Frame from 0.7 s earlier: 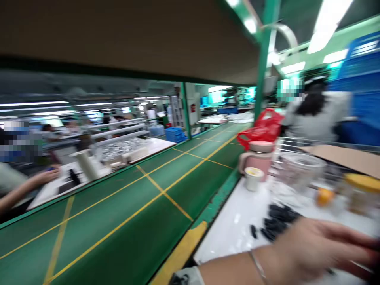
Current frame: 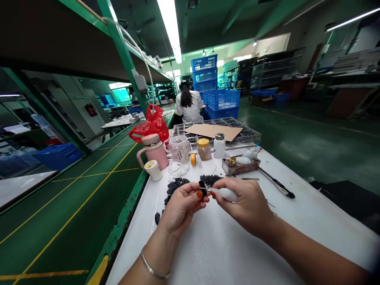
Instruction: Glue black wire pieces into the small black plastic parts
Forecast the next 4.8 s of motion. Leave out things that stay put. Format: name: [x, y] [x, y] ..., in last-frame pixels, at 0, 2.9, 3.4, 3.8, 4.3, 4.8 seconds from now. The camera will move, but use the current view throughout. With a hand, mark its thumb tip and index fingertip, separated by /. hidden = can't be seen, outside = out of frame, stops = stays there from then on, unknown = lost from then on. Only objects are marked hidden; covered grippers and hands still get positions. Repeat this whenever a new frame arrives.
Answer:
white needle-tip glue bottle: [226, 194] hidden hidden hidden [232, 175] [233, 175]
small black plastic part: [202, 188] hidden hidden [194, 195] [197, 195] [198, 195]

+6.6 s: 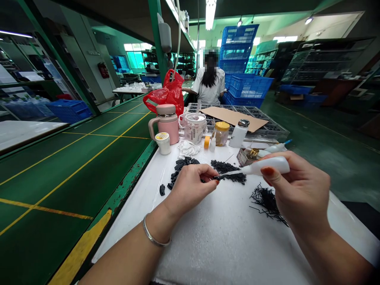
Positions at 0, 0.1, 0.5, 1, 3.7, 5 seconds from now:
white needle-tip glue bottle: [268, 165] [268, 166] [268, 166] hidden hidden [250, 181]
small black plastic part: [212, 178] [212, 178] [212, 178] [214, 178] [223, 171] [226, 177]
left hand: [217, 182]/[220, 179] [217, 182]/[220, 179] [217, 182]/[220, 179] [218, 182]/[220, 179] [225, 176]/[229, 184] [228, 180]/[225, 197]

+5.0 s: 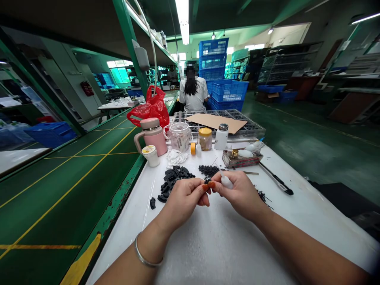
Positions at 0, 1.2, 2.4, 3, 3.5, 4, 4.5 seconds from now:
white needle-tip glue bottle: [227, 182] [230, 161] [242, 163] [242, 163] [242, 163] [246, 159] [231, 172]
small black plastic part: [207, 181] [196, 174] [194, 178] [195, 178] [195, 178] [195, 179] [203, 178]
left hand: [208, 184]/[208, 200] [201, 177]/[199, 175] [198, 182]/[198, 178] [198, 182]/[198, 178] [198, 181]/[198, 177] [198, 182]/[198, 178] [205, 181]/[202, 166]
right hand: [209, 181]/[213, 191] [232, 158]/[222, 164] [234, 163]/[234, 163] [235, 162]/[234, 164] [234, 162]/[234, 164] [243, 156]/[238, 157] [212, 179]/[217, 170]

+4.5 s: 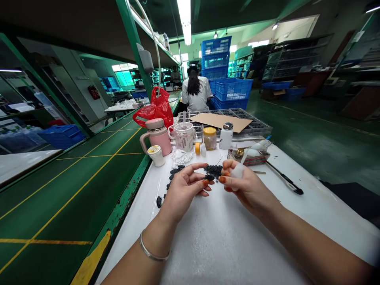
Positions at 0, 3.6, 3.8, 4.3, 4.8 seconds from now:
white needle-tip glue bottle: [237, 171] hidden hidden hidden [248, 181]
small black plastic part: [209, 177] hidden hidden hidden [198, 180]

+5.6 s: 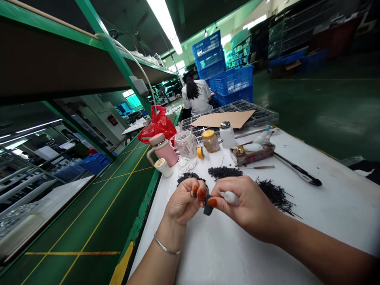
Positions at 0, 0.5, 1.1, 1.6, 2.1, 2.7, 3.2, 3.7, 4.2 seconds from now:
white needle-tip glue bottle: [230, 198] [226, 211] [226, 212] [226, 212] [226, 212] [224, 204] [230, 184] [229, 185] [240, 165]
small black plastic part: [200, 195] [206, 196] [207, 197] [207, 197] [208, 198] [208, 197] [211, 186] [208, 190] [222, 213]
left hand: [200, 193]/[193, 194] [204, 193]/[202, 194] [204, 195]/[203, 195] [205, 196]/[203, 196] [206, 198]/[203, 197] [208, 197]/[205, 195] [218, 191]/[213, 179] [213, 194]/[215, 183] [219, 220]/[226, 216]
right hand: [210, 199]/[216, 209] [219, 198]/[222, 207] [220, 197]/[224, 207] [221, 198]/[224, 207] [221, 200]/[223, 208] [221, 199]/[221, 204] [212, 185]/[221, 193] [211, 188]/[220, 194] [227, 170]/[244, 176]

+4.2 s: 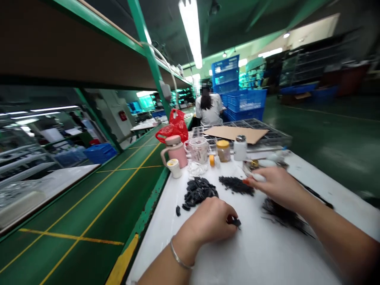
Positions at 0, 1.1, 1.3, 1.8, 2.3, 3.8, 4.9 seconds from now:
white needle-tip glue bottle: [258, 177] [260, 192] [257, 185] [254, 189] [253, 194] [249, 189] [251, 184]
small black plastic part: [234, 221] [239, 238] stops
small black plastic part: hidden [213, 204] [213, 201] [222, 187] [226, 191] [227, 193] [226, 188]
left hand: [232, 227]/[239, 225] [208, 206]/[216, 203] [209, 202]/[216, 202] [224, 188]/[222, 185] [229, 192]/[228, 188] [232, 193]/[228, 190] [227, 189]/[224, 185]
right hand: [244, 180]/[260, 189] [266, 198]/[264, 202] [256, 191]/[252, 195] [236, 190]/[237, 195] [240, 193]/[239, 192] [232, 191]/[238, 197] [231, 185]/[243, 192]

